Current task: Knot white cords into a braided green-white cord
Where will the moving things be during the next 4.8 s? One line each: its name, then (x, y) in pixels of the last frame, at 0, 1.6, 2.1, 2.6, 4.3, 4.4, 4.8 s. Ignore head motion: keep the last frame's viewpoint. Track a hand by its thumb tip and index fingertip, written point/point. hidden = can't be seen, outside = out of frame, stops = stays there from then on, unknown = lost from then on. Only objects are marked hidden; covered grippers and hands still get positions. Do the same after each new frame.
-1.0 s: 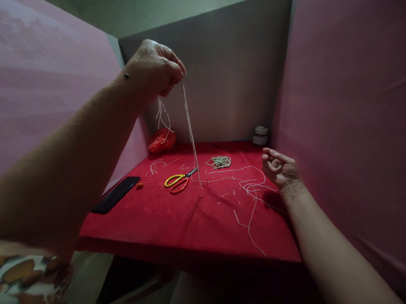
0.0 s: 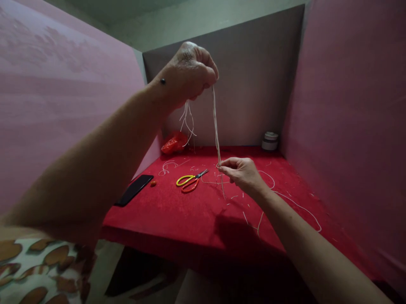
bunch of white cords: (214, 97) (213, 89) (214, 89) (214, 92) (208, 92) (218, 97) (223, 154)
pale green cord: (260, 221) hidden hidden hidden (243, 174) (239, 171) (238, 169)
right hand: (219, 168)/(218, 169) (224, 203)/(219, 198) (225, 202)/(218, 200) (224, 203)/(221, 202) (247, 174)/(247, 175) (243, 177)/(243, 178) (242, 176)/(240, 178)

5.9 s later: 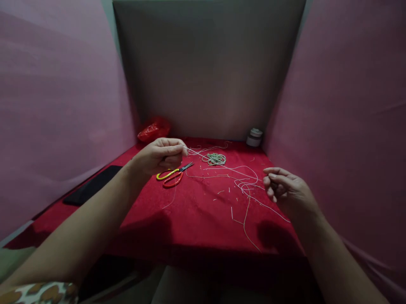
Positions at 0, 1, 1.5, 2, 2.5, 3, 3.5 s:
pale green cord: (261, 180) (257, 121) (264, 129) (271, 136) (277, 144) (302, 86) (282, 84)
white cord: (188, 150) (209, 216) (209, 216) (210, 212) (211, 211) (212, 205) (210, 206)
left hand: (182, 148)/(186, 155) (203, 213)/(203, 219) (204, 211)/(204, 218) (205, 208)/(206, 215) (205, 208)/(206, 216) (207, 202)/(209, 210) (208, 198)/(211, 204)
right hand: (269, 177)/(267, 172) (263, 119)/(260, 116) unknown

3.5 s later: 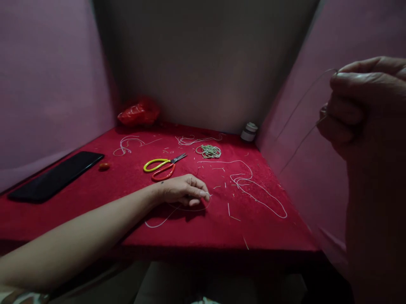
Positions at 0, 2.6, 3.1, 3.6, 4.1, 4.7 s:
pale green cord: (333, 70) (358, 69) (338, 82) (340, 75) (245, 150) (229, 144)
white cord: (207, 203) (125, 140) (100, 119) (146, 148) (141, 189) (141, 189)
left hand: (206, 196)/(208, 201) (100, 148)/(111, 151) (89, 126)/(90, 124) (139, 154)/(146, 151) (199, 169)/(208, 149) (148, 123)/(168, 139)
right hand: (331, 82)/(340, 84) (364, 71)/(358, 74) (343, 82)/(338, 85) (343, 80)/(341, 81) (259, 146)/(258, 155) (282, 180)/(281, 188)

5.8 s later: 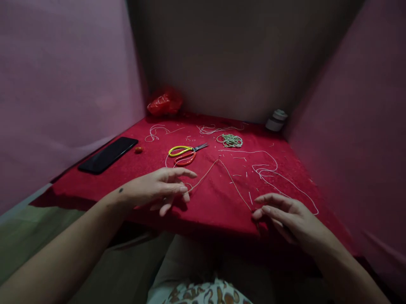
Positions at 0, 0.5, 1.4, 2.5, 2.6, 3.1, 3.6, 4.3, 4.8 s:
pale green cord: (219, 160) (216, 161) (216, 162) (217, 164) (217, 165) (219, 164) (220, 167) (222, 170) (220, 174)
left hand: (188, 187)/(195, 178) (162, 193)/(170, 183) (166, 194)/(165, 194) (202, 263)/(207, 269) (199, 256)/(204, 260) (213, 270)/(214, 266) (218, 289)/(230, 275) (216, 275)/(228, 274) (216, 292)/(232, 294)
right hand: (262, 205)/(257, 203) (255, 253)/(256, 245) (235, 258)/(229, 259) (208, 260)/(204, 273) (208, 259)/(204, 270) (216, 275)/(211, 287) (221, 293)/outside (242, 270)/(234, 273) (241, 256)/(228, 239)

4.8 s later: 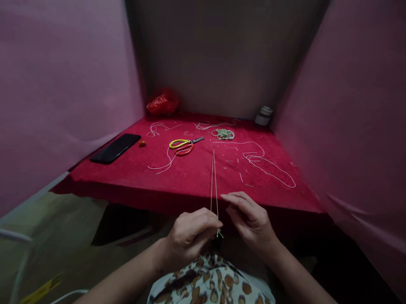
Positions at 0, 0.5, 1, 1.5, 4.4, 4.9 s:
pale green cord: (214, 152) (212, 151) (213, 150) (216, 148) (209, 163) (209, 163)
long white cord: (262, 158) (262, 158) (262, 158) (262, 158) (276, 159) (256, 143)
left hand: (213, 232)/(224, 230) (217, 227)/(227, 224) (221, 227)/(230, 224) (221, 230)/(233, 227) (169, 150)/(170, 153) (166, 163)/(159, 161)
right hand: (231, 211)/(221, 199) (223, 208)/(212, 203) (225, 210)/(213, 205) (227, 208)/(217, 200) (291, 121)/(289, 120) (230, 131)/(226, 132)

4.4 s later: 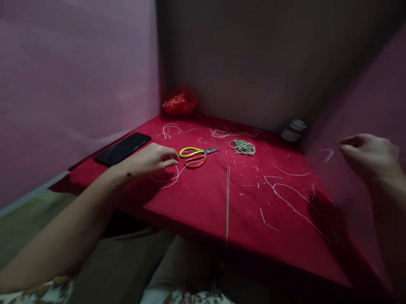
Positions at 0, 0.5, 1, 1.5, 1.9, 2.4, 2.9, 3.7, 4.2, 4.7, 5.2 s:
white cord: (177, 173) (176, 174) (175, 171) (185, 180) (197, 183) (223, 186) (228, 166) (228, 171) (230, 177) (234, 177) (234, 174)
long white cord: (311, 193) (297, 177) (296, 190) stops
left hand: (178, 163)/(179, 165) (172, 178)/(165, 172) (167, 181)/(167, 184) (190, 196)/(184, 202) (197, 174)/(194, 167) (220, 199)/(217, 202) (222, 162)/(223, 164) (226, 157)/(226, 158) (250, 231)/(244, 241) (253, 239)/(243, 228) (223, 233)/(215, 243)
right hand: (340, 147)/(337, 146) (255, 150)/(250, 150) (216, 166)/(213, 167) (199, 173)/(196, 175) (206, 175)/(206, 181) (252, 180)/(253, 190) (256, 173)/(257, 177) (247, 188)/(247, 186) (248, 192)/(249, 190) (248, 196)/(247, 194) (257, 215)/(253, 216)

